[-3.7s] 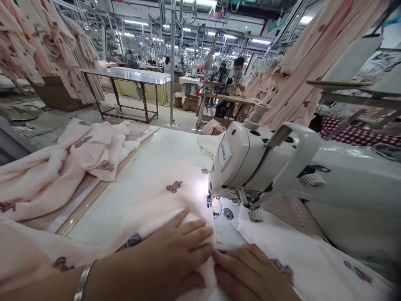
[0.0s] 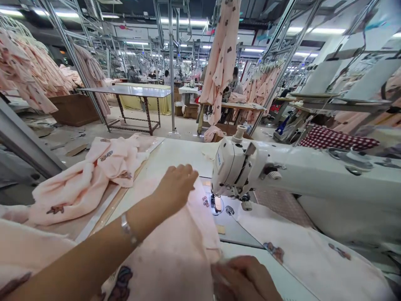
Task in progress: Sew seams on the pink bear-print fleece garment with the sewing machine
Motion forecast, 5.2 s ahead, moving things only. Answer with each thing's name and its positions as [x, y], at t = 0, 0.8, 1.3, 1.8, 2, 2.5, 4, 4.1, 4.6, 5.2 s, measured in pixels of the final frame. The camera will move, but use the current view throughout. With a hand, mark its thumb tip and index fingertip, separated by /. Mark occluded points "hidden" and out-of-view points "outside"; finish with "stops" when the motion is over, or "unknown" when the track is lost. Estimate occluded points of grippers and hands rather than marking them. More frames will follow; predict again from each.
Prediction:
pink bear-print fleece garment: [169, 251] [173, 263] [175, 263] [165, 228] [163, 221] [170, 202] [167, 244] [181, 235] [136, 221] [137, 221]
left hand: [190, 187]/[194, 183] [207, 222]/[207, 227] [207, 222]/[205, 224] [200, 235]/[207, 232] [203, 238]/[213, 224] [210, 220]/[216, 209] [194, 247]/[212, 239] [177, 248]/[193, 225] [201, 226]/[199, 228] [200, 240]/[203, 233]

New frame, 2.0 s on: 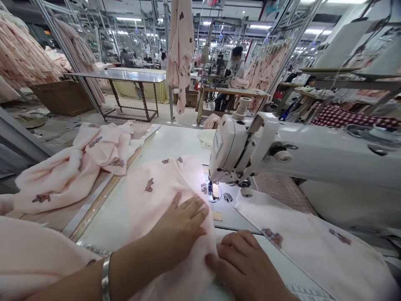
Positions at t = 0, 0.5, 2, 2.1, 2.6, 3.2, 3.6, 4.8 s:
pink bear-print fleece garment: [157, 209] [165, 190] [162, 231] [177, 223] [128, 209] [129, 209] [135, 208] [133, 192]
left hand: [199, 226]/[211, 212] [207, 208]/[214, 197] [190, 234]/[209, 226] [172, 236]/[189, 213] [198, 214]/[195, 215] [196, 227]/[199, 220] [206, 206]/[203, 213] [205, 205]/[212, 201]
right hand: [218, 261]/[209, 259] [221, 235]/[211, 234] [137, 209]/[134, 194] [160, 183]/[154, 175] [210, 241]/[206, 232] [220, 231]/[213, 220] [213, 233]/[209, 219] [227, 189]/[227, 194]

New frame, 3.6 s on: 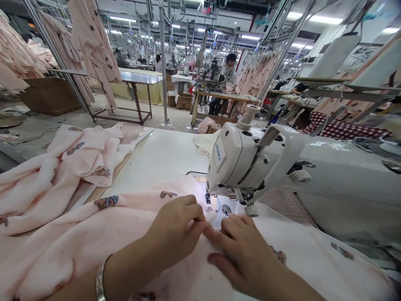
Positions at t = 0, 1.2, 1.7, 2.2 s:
pink bear-print fleece garment: [119, 230] [117, 209] [134, 219] [152, 229]
left hand: [203, 223]/[200, 232] [202, 221]/[209, 216] unknown
right hand: [212, 255]/[207, 237] [225, 200]/[224, 205] [231, 206]/[227, 210] [223, 212]/[229, 221]

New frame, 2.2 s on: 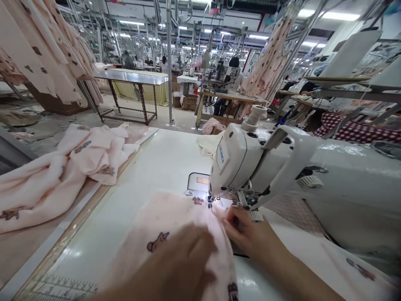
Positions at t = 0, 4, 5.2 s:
pink bear-print fleece garment: [154, 230] [93, 217] [96, 223]
left hand: [207, 262]/[218, 240] [113, 256]/[132, 241] outside/[175, 238]

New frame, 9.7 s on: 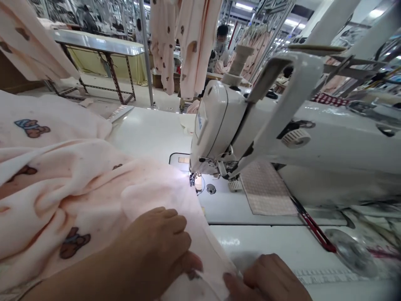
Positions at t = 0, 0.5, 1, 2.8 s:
pink bear-print fleece garment: [88, 201] [92, 201] [92, 169] hidden
small pink fleece panel: [175, 209] [183, 220] [165, 205] hidden
left hand: [200, 259]/[182, 264] [185, 243]/[195, 219] [178, 183]/[187, 168] unknown

